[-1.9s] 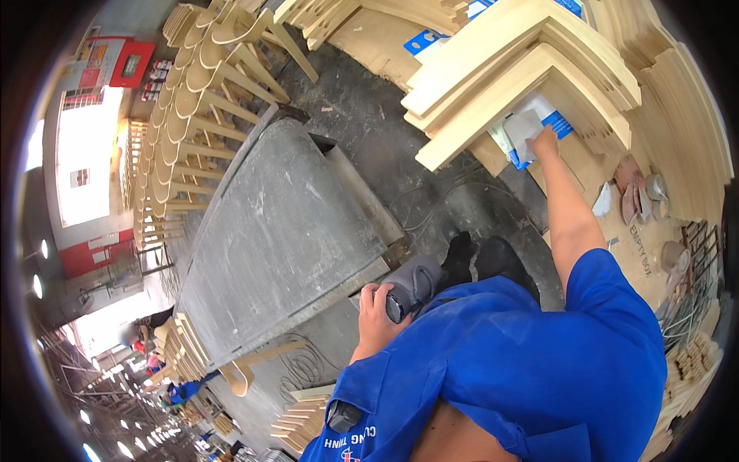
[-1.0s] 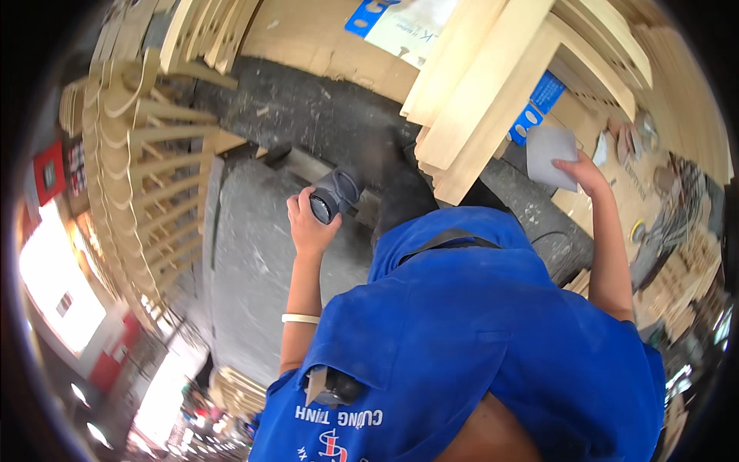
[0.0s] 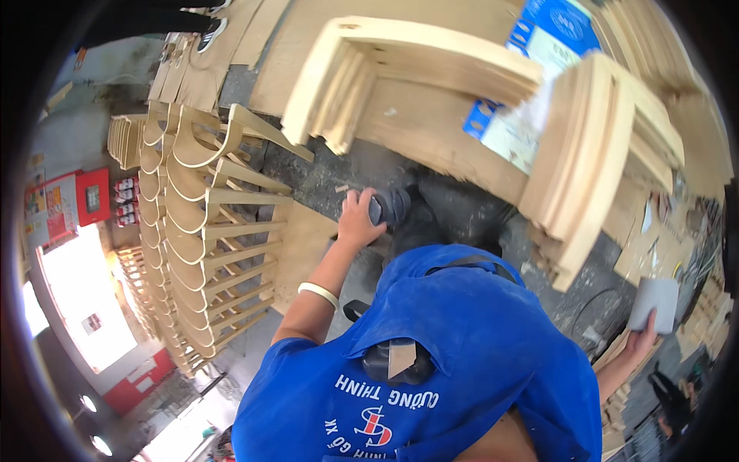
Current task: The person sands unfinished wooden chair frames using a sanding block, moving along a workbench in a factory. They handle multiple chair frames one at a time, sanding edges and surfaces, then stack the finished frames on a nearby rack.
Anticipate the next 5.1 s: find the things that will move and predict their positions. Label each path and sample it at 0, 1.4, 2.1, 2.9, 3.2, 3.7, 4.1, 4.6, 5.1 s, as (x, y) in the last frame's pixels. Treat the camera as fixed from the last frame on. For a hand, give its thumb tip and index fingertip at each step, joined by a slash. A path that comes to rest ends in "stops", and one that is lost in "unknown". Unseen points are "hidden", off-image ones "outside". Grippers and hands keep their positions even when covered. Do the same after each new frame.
grey sandpaper sheet: (655, 305) (349, 36) (210, 171) (193, 316) (208, 354) (217, 370) (213, 364) (217, 349) (221, 350)
dark grey water bottle: (388, 207) (265, 222) (256, 296) (246, 359) (247, 378) (245, 400) (238, 400) (247, 392) (286, 394)
left hand: (382, 224)/(375, 192) (277, 231)/(260, 220) (267, 295)/(257, 303) (253, 355)/(252, 365) (253, 375)/(254, 386) (250, 396)/(246, 400) (242, 397)/(239, 400) (249, 390)/(251, 394) (285, 392)/(290, 399)
right hand: (653, 310)/(656, 304) (341, 40)/(362, 18) (210, 175)/(210, 162) (192, 315)/(191, 315) (204, 352)/(207, 351) (215, 369)/(216, 367) (213, 363)/(213, 363) (215, 351)/(216, 347) (221, 355)/(218, 347)

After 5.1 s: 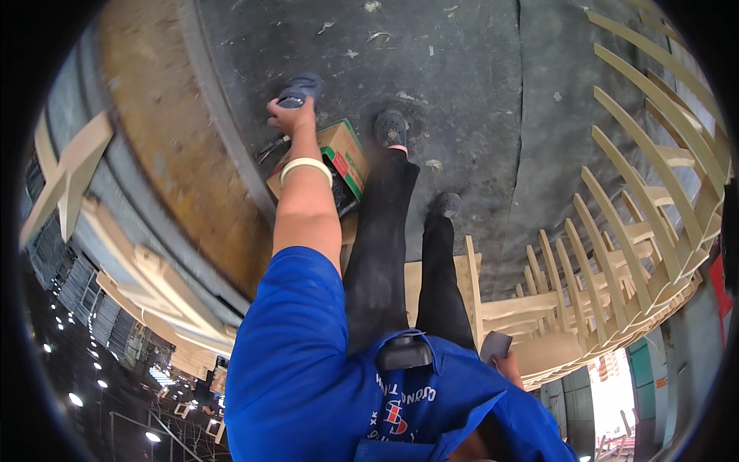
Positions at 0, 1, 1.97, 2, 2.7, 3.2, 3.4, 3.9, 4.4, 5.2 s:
grey sandpaper sheet: (495, 348) (512, 319) (546, 247) (546, 246) (529, 255) (516, 267) hidden hidden hidden (483, 241)
dark grey water bottle: (298, 92) (279, 124) hidden hidden hidden hidden hidden hidden hidden hidden
left hand: (308, 99)/(275, 101) (372, 129)/(348, 108) outside outside outside outside outside outside outside (270, 359)/(271, 355)
right hand: (491, 357)/(499, 351) (509, 329)/(517, 323) (544, 263)/(550, 246) (544, 262)/(550, 244) (524, 273)/(529, 255) (521, 283)/(526, 265) (518, 281)/(522, 262) (499, 246)/(492, 225) (460, 193)/(443, 175) (502, 267)/(500, 239)

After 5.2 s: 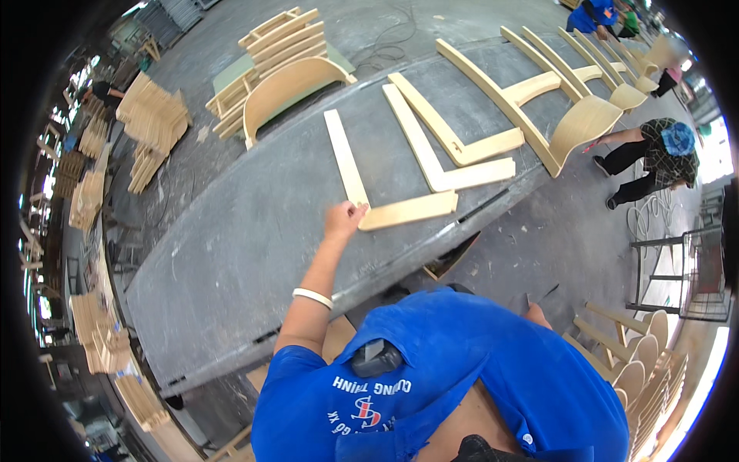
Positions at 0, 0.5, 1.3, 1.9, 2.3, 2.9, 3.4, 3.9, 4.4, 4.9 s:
grey sandpaper sheet: (528, 300) (534, 265) (540, 207) (509, 153) (494, 148) (479, 150) (500, 148) (488, 178) (482, 171) (474, 177)
L-shaped wooden chair piece: (354, 185) (347, 181) (407, 148) (409, 146) (411, 132) (425, 148) stops
L-shaped wooden chair piece: (423, 150) (423, 150) (423, 150) (413, 150) (413, 132) (423, 150) stops
L-shaped wooden chair piece: (440, 129) (440, 129) (440, 129) (440, 129) (440, 129) (423, 124) (418, 108) (419, 137) (413, 149) (409, 151)
left hand: (365, 211)/(355, 213) (369, 205)/(344, 196) (422, 183)/(394, 177) (415, 188)/(388, 178) (415, 176)/(390, 160) (428, 155)/(404, 161) (422, 150)/(394, 147) (409, 181)/(391, 181) (407, 188)/(395, 192) (405, 187)/(398, 193)
right hand: (524, 318)/(529, 308) (513, 282)/(517, 270) (543, 215)/(543, 206) (515, 148)/(510, 148) (498, 143)/(495, 143) (485, 148)/(484, 148) (508, 144)/(501, 146) (492, 175)/(488, 174) (490, 163)/(484, 170) (483, 168)/(479, 177)

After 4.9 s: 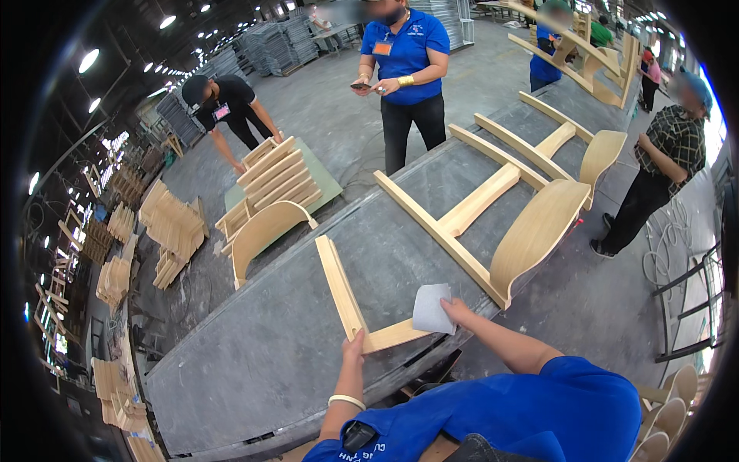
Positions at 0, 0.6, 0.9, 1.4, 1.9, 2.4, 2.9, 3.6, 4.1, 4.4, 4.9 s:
L-shaped wooden chair piece: (353, 310) (347, 305) (347, 306) (347, 307) (343, 294) (344, 293) (345, 295) (336, 310) (329, 316) (328, 315) (327, 321)
L-shaped wooden chair piece: (357, 308) (351, 305) (351, 306) (350, 307) (346, 294) (347, 293) (348, 294) (340, 308) (334, 314) stops
L-shaped wooden chair piece: (345, 306) (343, 305) (343, 307) (342, 307) (337, 295) (338, 294) (339, 295) (333, 312) (329, 316) stops
left hand: (361, 329)/(359, 332) (366, 329)/(359, 331) (367, 329)/(357, 330) (366, 330)/(356, 333) (361, 320)/(334, 313) (358, 320)/(332, 312) (356, 317)/(331, 311) (356, 340)/(360, 340) (357, 339)/(355, 341) (357, 340)/(349, 339) (357, 337)/(344, 343)

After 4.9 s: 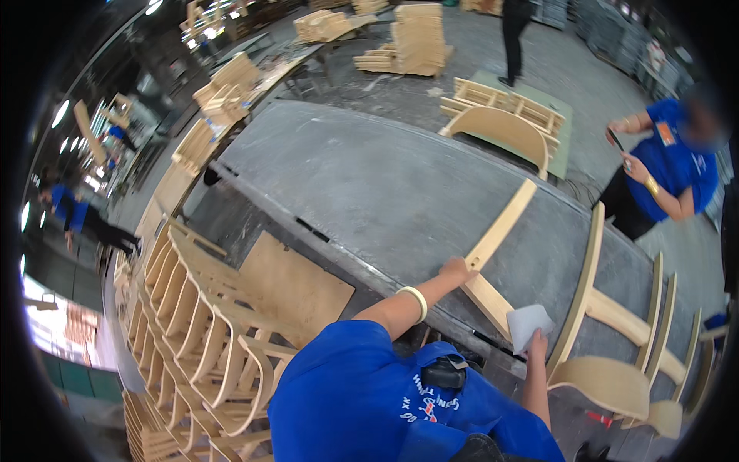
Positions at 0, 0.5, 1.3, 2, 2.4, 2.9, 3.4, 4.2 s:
grey sandpaper sheet: (529, 327) (505, 317) (499, 311) (500, 313) (499, 313) (497, 313) (495, 312) (494, 308)
L-shaped wooden chair piece: (491, 243) (475, 239) (473, 236) (473, 239) (473, 238) stops
L-shaped wooden chair piece: (492, 245) (477, 242) stops
L-shaped wooden chair piece: (487, 240) (471, 235) (469, 230) stops
left hand: (475, 273)/(460, 262) (458, 268)/(443, 255) (449, 259)/(443, 250) stops
right hand: (538, 327)/(533, 330) (517, 318)/(512, 327) (510, 310)/(501, 318) (511, 313)/(504, 322) (511, 315)/(504, 323) (509, 314)/(503, 322) (507, 312)/(499, 322) (505, 309)/(503, 314)

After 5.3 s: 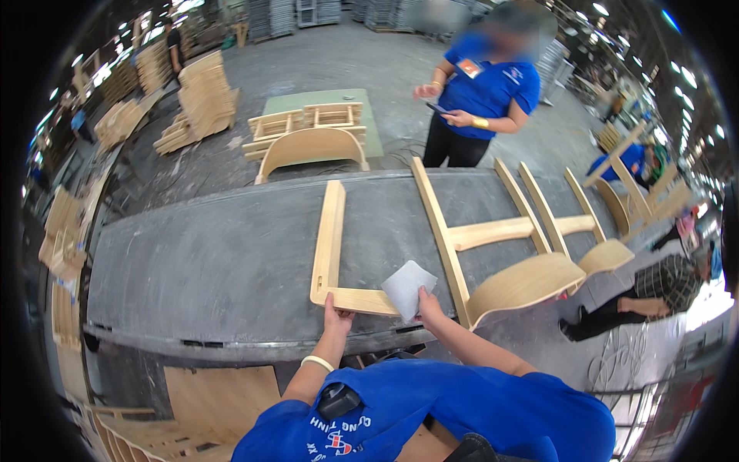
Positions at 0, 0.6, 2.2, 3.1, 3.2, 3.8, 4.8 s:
grey sandpaper sheet: (408, 289) (384, 309) (355, 263) (350, 247) (345, 249) (301, 252) (294, 249)
L-shaped wooden chair piece: (331, 256) (309, 241) (305, 285) (310, 288) (308, 288) (350, 282) (337, 281)
L-shaped wooden chair piece: (336, 256) (313, 244) (306, 273) (311, 275) (309, 275) (363, 270) (339, 268)
L-shaped wooden chair piece: (322, 256) (302, 239) (308, 262) (310, 264) (306, 263) (365, 261) (340, 258)
left hand: (331, 292)/(340, 295) (299, 279)/(299, 279) (274, 293)/(253, 249) (275, 263)/(272, 254) (275, 262)/(274, 253) (290, 262)/(286, 255) (284, 259)/(280, 254)
right hand: (421, 285)/(416, 291) (395, 305)/(384, 311) (366, 260)/(367, 264) (368, 241)/(353, 250) (362, 241)/(348, 250) (308, 239)/(315, 228) outside

